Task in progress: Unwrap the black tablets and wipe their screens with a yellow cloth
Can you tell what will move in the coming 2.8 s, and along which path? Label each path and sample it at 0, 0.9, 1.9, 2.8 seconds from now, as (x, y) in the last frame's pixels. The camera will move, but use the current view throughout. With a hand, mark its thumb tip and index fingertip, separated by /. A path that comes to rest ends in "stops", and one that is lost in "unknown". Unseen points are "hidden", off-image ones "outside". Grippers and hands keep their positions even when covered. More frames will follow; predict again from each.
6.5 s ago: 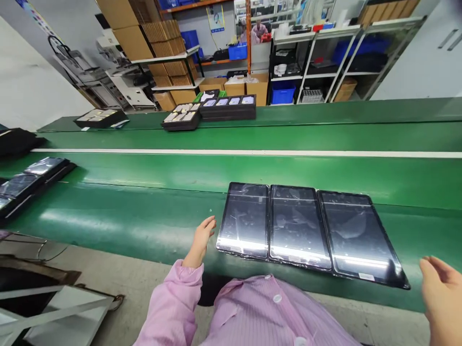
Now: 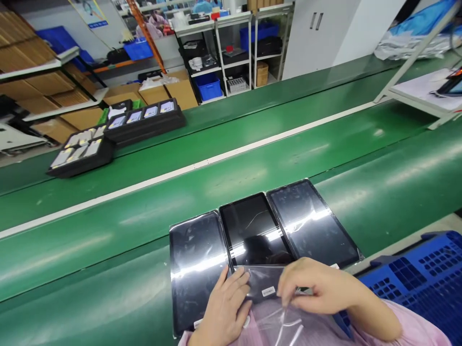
clear plastic film: (271, 303) (264, 248) (269, 224) (269, 224)
clear plastic film: (312, 226) (312, 226) (332, 257) (303, 178)
left hand: (247, 299)/(253, 292) (260, 200)/(251, 189) (297, 233)/(293, 233) (272, 212)/(286, 205)
right hand: (287, 295)/(279, 304) (326, 200)/(318, 194) (366, 225)/(348, 224) (333, 169)/(321, 182)

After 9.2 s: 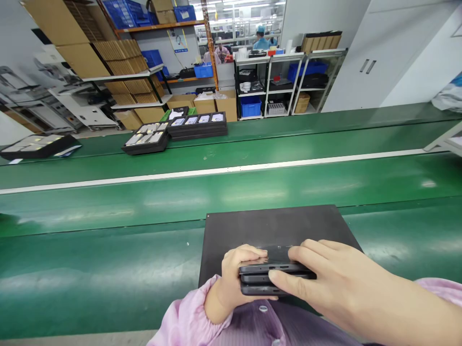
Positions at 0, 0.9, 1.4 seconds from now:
right hand: (303, 281)/(273, 275) (312, 291)/(285, 282) (310, 288)/(305, 289)

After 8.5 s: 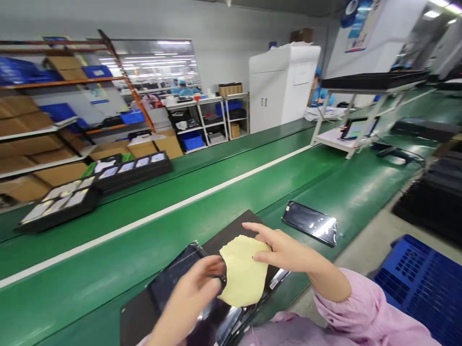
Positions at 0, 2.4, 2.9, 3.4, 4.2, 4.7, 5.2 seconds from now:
black tablet: (310, 222) (310, 222) (278, 222) (252, 221) (230, 299) (232, 255) (261, 257)
yellow cloth: (244, 270) (210, 310) (211, 329) (139, 268) (133, 288) (153, 288) (235, 264)

